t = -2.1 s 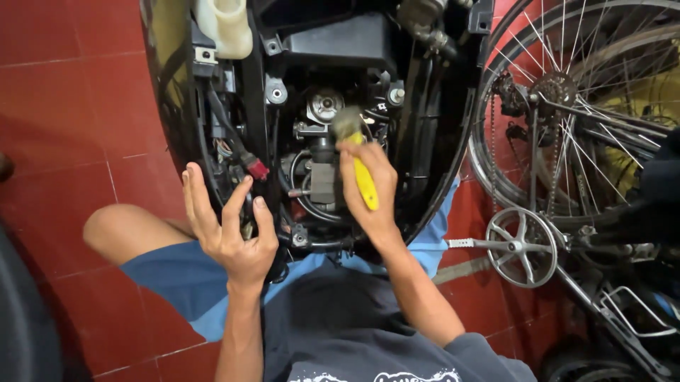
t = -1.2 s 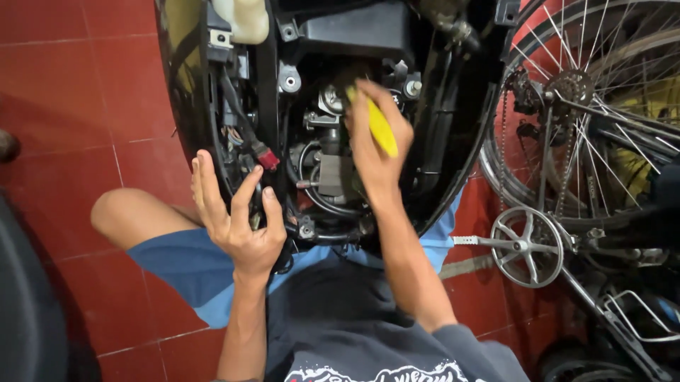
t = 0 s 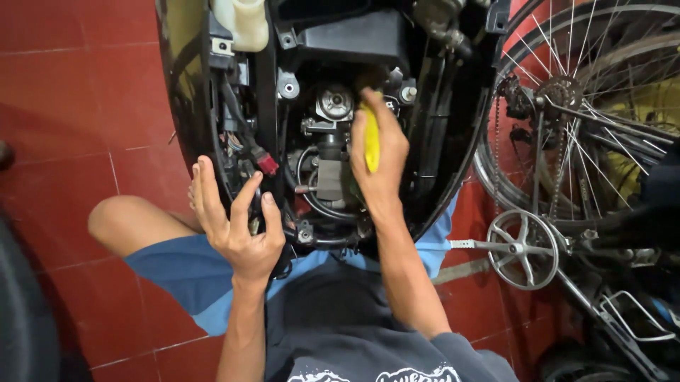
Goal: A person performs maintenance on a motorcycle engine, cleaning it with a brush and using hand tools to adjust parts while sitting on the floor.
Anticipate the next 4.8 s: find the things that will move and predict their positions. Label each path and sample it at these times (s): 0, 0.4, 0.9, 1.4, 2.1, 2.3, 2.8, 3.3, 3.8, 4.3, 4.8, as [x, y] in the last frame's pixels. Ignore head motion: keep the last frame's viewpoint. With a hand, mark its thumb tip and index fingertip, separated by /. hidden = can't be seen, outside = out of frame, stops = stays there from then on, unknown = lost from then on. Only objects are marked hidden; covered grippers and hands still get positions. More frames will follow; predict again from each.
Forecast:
yellow-handled paintbrush: [371, 127] [370, 141] [338, 154] [368, 152] [340, 112] [336, 114] [367, 142] [338, 126] [308, 152] [330, 169] [319, 211]
left hand: [265, 191]/[260, 173] [264, 189]/[260, 172] [262, 189]/[260, 171] [261, 187]/[260, 170] [262, 191]/[258, 173] [261, 192]/[257, 174] [262, 189]/[258, 172] [256, 191]/[254, 173] [257, 191]/[255, 173] [244, 195]/[244, 175] [246, 193]/[250, 177]
right hand: [359, 120]/[358, 99] [358, 131]/[348, 120] [324, 144]/[314, 140] [352, 149]/[340, 145] [325, 106]/[326, 85] [323, 105]/[322, 87] [356, 134]/[367, 109] [319, 123]/[310, 106] [291, 134]/[281, 123] [326, 176]/[319, 152] [310, 212]/[301, 191]

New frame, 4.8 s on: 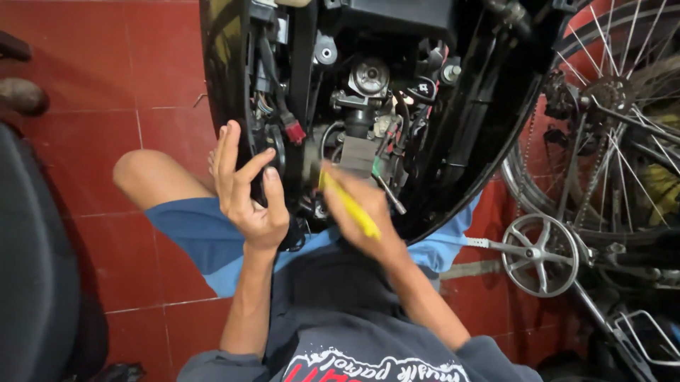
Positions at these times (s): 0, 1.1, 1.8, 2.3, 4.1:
yellow-handled paintbrush: [338, 194] [313, 232] [416, 206] [362, 137] [379, 156]
left hand: [269, 165]/[274, 150] [284, 222]/[274, 203] [313, 226]/[309, 209] [364, 194]/[351, 162] [372, 181]/[365, 165]
right hand: [328, 194]/[322, 171] [318, 233]/[315, 207] [405, 204]/[411, 175] [360, 156]/[381, 160] unknown

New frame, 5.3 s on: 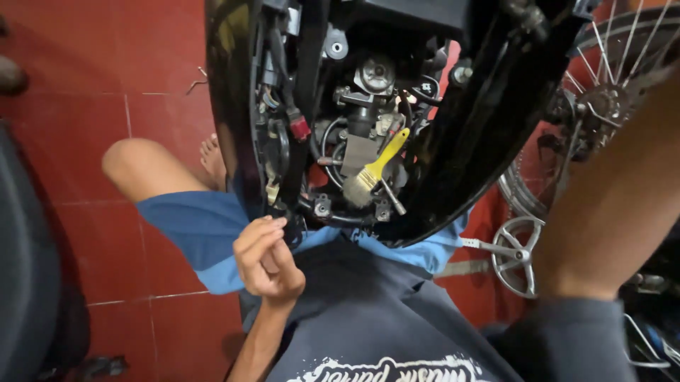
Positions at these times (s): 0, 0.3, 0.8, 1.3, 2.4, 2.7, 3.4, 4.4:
left hand: [277, 232]/[281, 228] [323, 234]/[308, 215] [318, 223]/[316, 212] stops
right hand: outside/[679, 13] [341, 222]/[345, 209] [323, 221]/[319, 214] [320, 224]/[319, 217] [316, 227]/[323, 218] [316, 225]/[318, 215] [319, 227]/[315, 217] [307, 240]/[326, 218]

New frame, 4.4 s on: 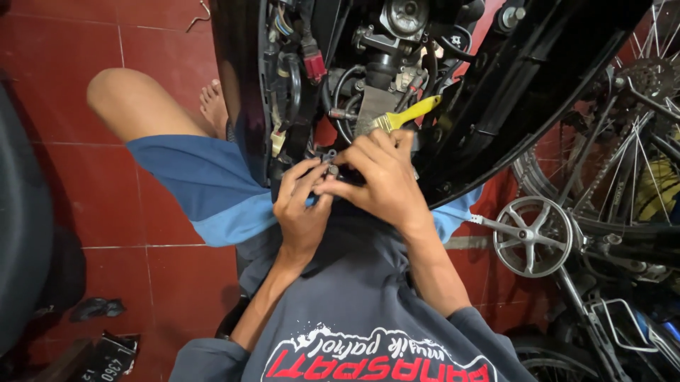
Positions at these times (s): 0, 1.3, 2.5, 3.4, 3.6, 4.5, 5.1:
yellow-handled paintbrush: [403, 117] [403, 117] [464, 148] [502, 216] [486, 239] [413, 118] [445, 177]
green Y-shaped socket wrench: [397, 136] [397, 136] [397, 136] [397, 136] [397, 136] [397, 136] [413, 140]
left hand: [328, 173]/[325, 161] [327, 171]/[320, 159] [355, 199]/[354, 180] [359, 131]/[378, 109] [370, 125]/[379, 107] [358, 137]/[354, 83] [405, 126]/[371, 136]
right hand: [314, 185]/[337, 164] [372, 215]/[367, 204] [421, 195]/[452, 176] [581, 247]/[561, 224] [547, 215]/[538, 205] [406, 142]/[398, 130] [427, 208]/[403, 210]

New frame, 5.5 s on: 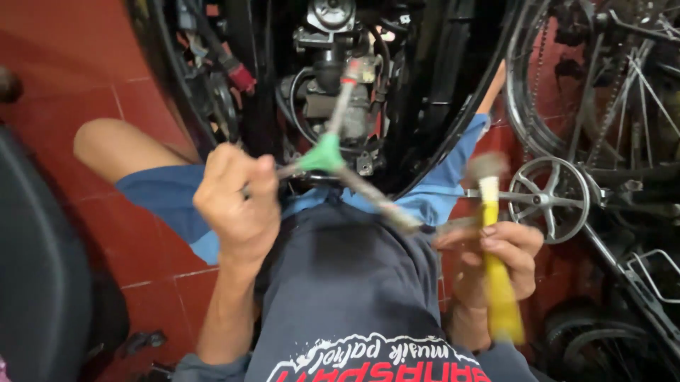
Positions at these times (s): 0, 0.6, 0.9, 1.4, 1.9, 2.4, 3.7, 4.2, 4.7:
yellow-handled paintbrush: [494, 244] [337, 177] [352, 187] [354, 183] [335, 215] [285, 229] [306, 118] [355, 160] [326, 177]
green Y-shaped socket wrench: [324, 155] [206, 282] [217, 264] [235, 249] [245, 242] [245, 246] [243, 243] stops
left hand: [271, 168]/[267, 186] [203, 241]/[272, 247] [209, 240]/[258, 237] [229, 219]/[263, 219] [240, 215]/[274, 218] [236, 217]/[272, 221] [242, 211]/[271, 217] stops
right hand: [469, 251]/[477, 243] [327, 166]/[312, 159] [340, 170]/[325, 180] [350, 172]/[341, 170] [321, 205]/[314, 214] [268, 220]/[258, 211] [290, 105]/[285, 118] [336, 148]/[330, 157] [313, 168]/[305, 164]

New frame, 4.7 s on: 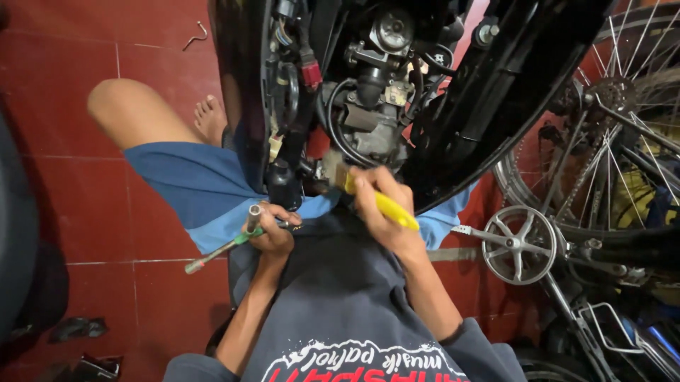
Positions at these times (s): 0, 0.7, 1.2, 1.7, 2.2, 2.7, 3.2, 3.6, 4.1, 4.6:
yellow-handled paintbrush: [369, 192] [380, 205] [380, 215] [333, 231] [344, 226] [336, 162] [328, 193] [342, 173] [359, 173] [395, 195]
green Y-shaped socket wrench: [241, 239] [242, 236] [242, 236] [250, 242] [258, 248] stops
left hand: [261, 207]/[286, 220] [258, 205]/[287, 219] [258, 206]/[286, 218] [274, 208]/[295, 222] [275, 215]/[298, 228] stops
right hand: [359, 181]/[350, 176] [382, 190]/[371, 187] [379, 200]/[368, 198] [317, 228]/[319, 231] [325, 228]/[325, 231] [311, 149]/[314, 158] [303, 191]/[305, 197] [321, 168]/[318, 175] [338, 166]/[327, 173] [385, 182]/[376, 168]

